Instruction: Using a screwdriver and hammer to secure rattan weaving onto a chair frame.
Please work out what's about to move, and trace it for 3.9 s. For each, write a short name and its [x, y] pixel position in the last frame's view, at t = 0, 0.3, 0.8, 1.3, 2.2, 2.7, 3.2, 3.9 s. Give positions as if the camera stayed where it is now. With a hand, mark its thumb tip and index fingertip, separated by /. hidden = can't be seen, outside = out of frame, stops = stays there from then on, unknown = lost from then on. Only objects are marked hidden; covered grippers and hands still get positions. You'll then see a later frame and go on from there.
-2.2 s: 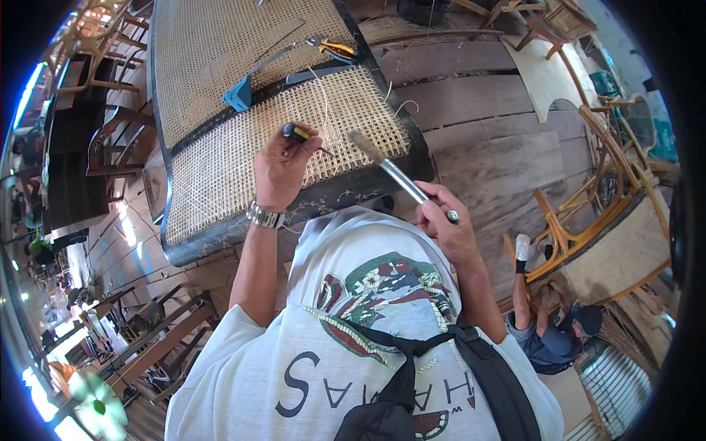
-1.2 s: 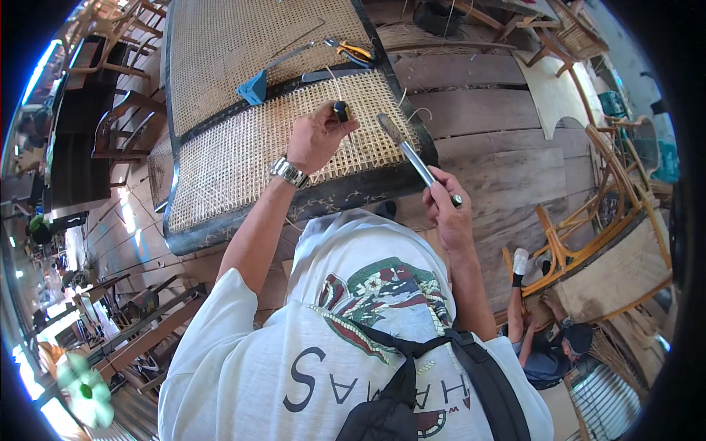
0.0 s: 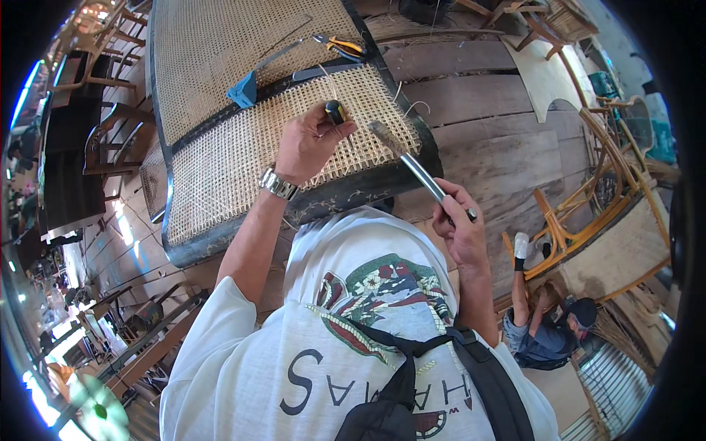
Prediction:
black and yellow screwdriver: [336, 114] [309, 92] [315, 93] [330, 91] [298, 87] [290, 76] [321, 72] [295, 69]
hammer with chrome handle: [419, 172] [438, 157] [418, 155] [400, 137] [402, 135] [388, 129] [373, 109] [374, 117]
left hand: [352, 128]/[344, 120] [328, 94]/[323, 89] [331, 100]/[323, 94] [343, 100]/[334, 94] [309, 87]/[301, 85] [304, 77]/[296, 74] [332, 79]/[324, 75] [308, 71]/[302, 68]
right hand: [445, 198]/[434, 183] [458, 187]/[449, 172] [438, 178]/[428, 166] [417, 161]/[408, 150] [418, 158]/[409, 148] [400, 150]/[393, 142] [389, 128]/[382, 122] [388, 135]/[381, 130]

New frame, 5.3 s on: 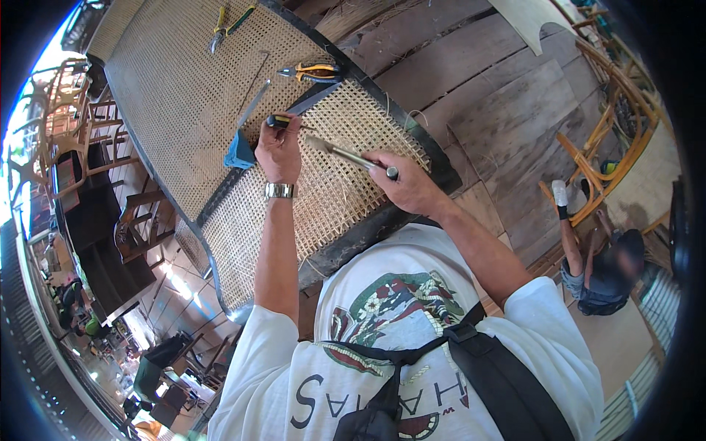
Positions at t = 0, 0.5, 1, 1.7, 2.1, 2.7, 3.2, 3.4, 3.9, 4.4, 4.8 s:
black and yellow screwdriver: [284, 122] [275, 120] [274, 115] [272, 114] [259, 96] [277, 110] [281, 108] [288, 104] [283, 105] [290, 102] [289, 102]
hammer with chrome handle: [350, 155] [340, 163] [332, 168] [344, 136] [438, 117] [341, 155] [334, 157] [336, 158] [337, 137] [347, 118] [359, 112]
left hand: [298, 119]/[292, 118] [288, 115]/[280, 117] [287, 110]/[280, 113] [283, 109]/[276, 108] [268, 96]/[263, 89] [291, 104]/[282, 107] [298, 103]/[288, 104] [302, 102]/[293, 103] [297, 101]/[290, 102] [303, 100]/[295, 99] [304, 100]/[295, 100]
right hand: [370, 175]/[363, 165] [362, 169]/[354, 160] [351, 176]/[348, 169] [367, 150]/[361, 141] [451, 150]/[445, 139] [360, 172]/[356, 160] [353, 171]/[348, 162] [353, 165]/[348, 155] [357, 156]/[353, 148] [370, 128]/[368, 120] [376, 130]/[373, 123]

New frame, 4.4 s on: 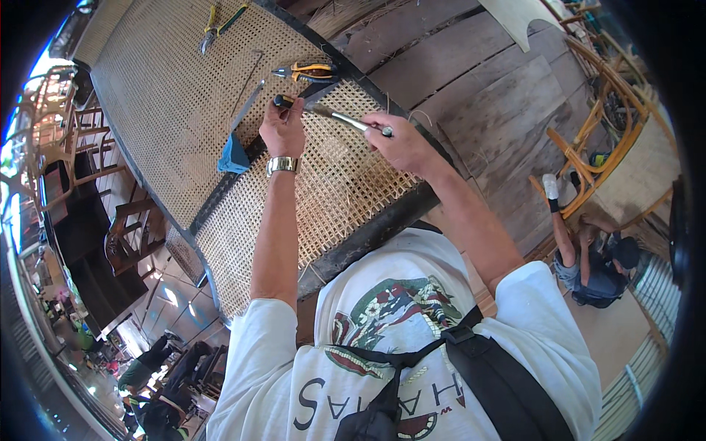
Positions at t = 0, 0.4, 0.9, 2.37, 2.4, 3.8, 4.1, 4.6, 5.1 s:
black and yellow screwdriver: [286, 103] [286, 103] [296, 108] [299, 104] [299, 104] [313, 172] [324, 160] [328, 187] [308, 180]
hammer with chrome handle: [347, 119] [361, 113] [365, 119] [378, 124] [374, 128] [494, 230] [451, 244] [413, 256] [429, 244]
left hand: [300, 101]/[291, 100] [302, 101]/[292, 100] [307, 106]/[299, 105] [312, 107]/[302, 105] [313, 107]/[303, 105] [331, 171]/[319, 163] [343, 162]/[331, 155] [346, 185]/[334, 178] [331, 176]/[320, 170]
right hand: [371, 128]/[368, 121] [379, 131]/[374, 123] [385, 135]/[376, 126] [392, 143]/[384, 137] [391, 144]/[383, 137] [494, 261]/[494, 241] [467, 272]/[463, 250] [438, 272]/[428, 252] [455, 264]/[445, 242]

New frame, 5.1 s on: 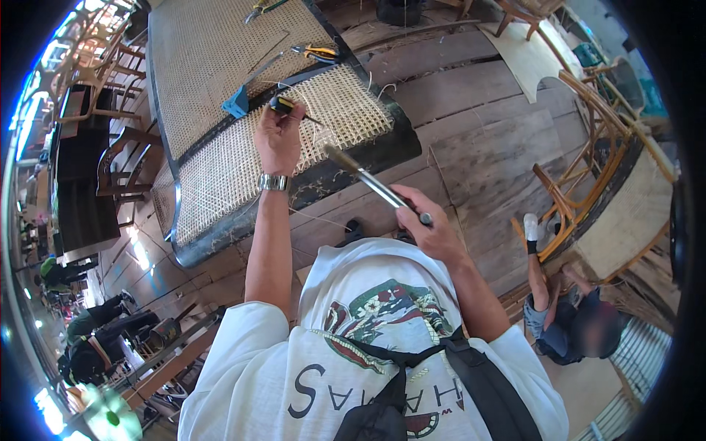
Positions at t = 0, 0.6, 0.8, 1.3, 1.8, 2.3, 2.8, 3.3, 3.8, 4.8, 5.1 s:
black and yellow screwdriver: [286, 107] [291, 104] [306, 120] [300, 113] [308, 107] [306, 104] [304, 103] [297, 94] [302, 99] [315, 113] [306, 109]
hammer with chrome handle: [375, 184] [405, 133] [391, 183] [376, 174] [358, 181] [359, 175] [349, 178] [346, 168] [355, 159] [354, 186] [360, 183]
left hand: [304, 107]/[297, 103] [310, 104]/[301, 102] [321, 120]/[314, 116] [315, 113]/[306, 112] [321, 110]/[314, 105] [323, 109]/[317, 104] [318, 104]/[311, 101] [313, 96]/[304, 93] [319, 102]/[312, 97] [328, 118]/[323, 111] [324, 113]/[318, 108]
right hand: [399, 208]/[393, 189] [421, 160]/[413, 146] [417, 204]/[407, 188] [403, 193]/[392, 176] [379, 203]/[372, 186] [380, 197]/[377, 182] [369, 199]/[364, 182] [368, 188]/[361, 172] [378, 182]/[373, 164] [375, 207]/[368, 189] [385, 206]/[380, 186]

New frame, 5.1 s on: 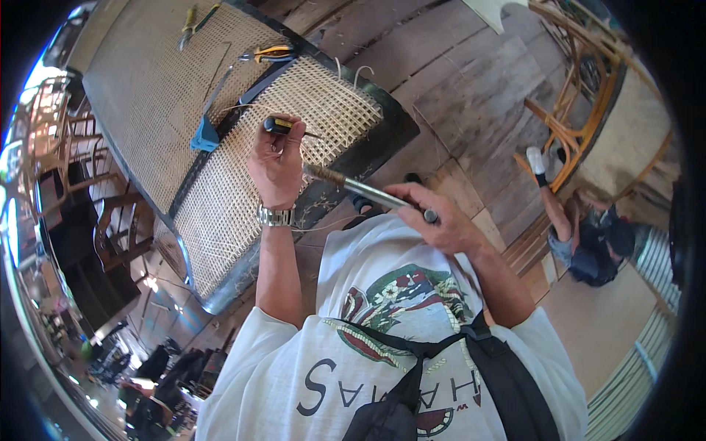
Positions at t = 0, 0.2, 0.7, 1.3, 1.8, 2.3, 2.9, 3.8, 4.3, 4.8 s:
black and yellow screwdriver: [281, 127] [293, 122] [274, 131] [293, 141] [274, 126] [274, 119] [276, 115] [297, 127] [258, 105] [279, 95]
hammer with chrome handle: [368, 192] [365, 196] [359, 192] [368, 206] [355, 196] [351, 166] [353, 183] [367, 170] [394, 146] [371, 114]
left hand: [302, 125]/[294, 122] [308, 123]/[299, 121] [294, 129]/[286, 125] [310, 141]/[302, 137] [291, 124]/[283, 122] [294, 117]/[284, 115] [292, 116]/[284, 111] [310, 129]/[305, 122] [277, 104]/[268, 99] [293, 98]/[285, 96]
right hand: [402, 210]/[390, 187] [395, 216]/[382, 195] [395, 214]/[381, 194] [398, 220]/[382, 200] [387, 216]/[374, 194] [381, 189]/[370, 172] [385, 207]/[375, 188] [395, 202]/[387, 183] [418, 177]/[411, 157] [393, 138]/[387, 124]

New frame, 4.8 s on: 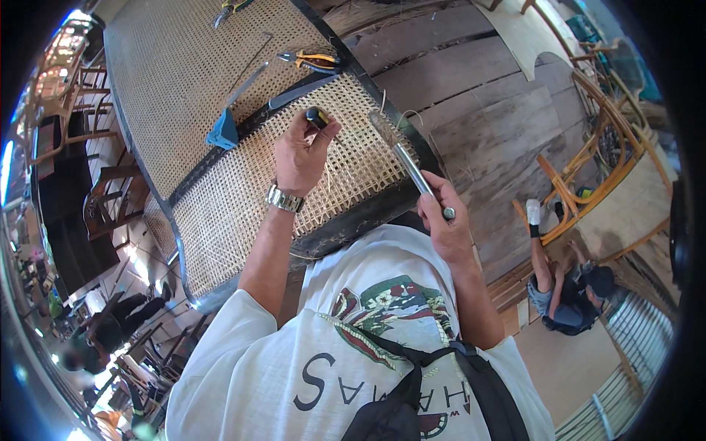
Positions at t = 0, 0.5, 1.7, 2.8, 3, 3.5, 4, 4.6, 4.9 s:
black and yellow screwdriver: [320, 118] [299, 129] [310, 104] [295, 113] [302, 115] [323, 102] [288, 112] [300, 100] [284, 101]
hammer with chrome handle: [409, 165] [400, 176] [399, 149] [361, 188] [360, 183] [384, 141] [369, 175] [379, 144] [387, 135]
left hand: [335, 126]/[326, 120] [319, 134]/[312, 127] [330, 110]/[319, 105] [310, 117]/[302, 114] [318, 117]/[308, 114] [335, 112]/[323, 105] [304, 114]/[295, 110] [315, 106]/[306, 102] [304, 105]/[295, 99]
right hand: [425, 197]/[421, 179] [418, 209]/[411, 191] [421, 177]/[413, 162] [391, 206]/[382, 190] [382, 197]/[374, 184] [403, 169]/[395, 154] [396, 193]/[387, 179] [397, 167]/[390, 154] [404, 161]/[395, 151]

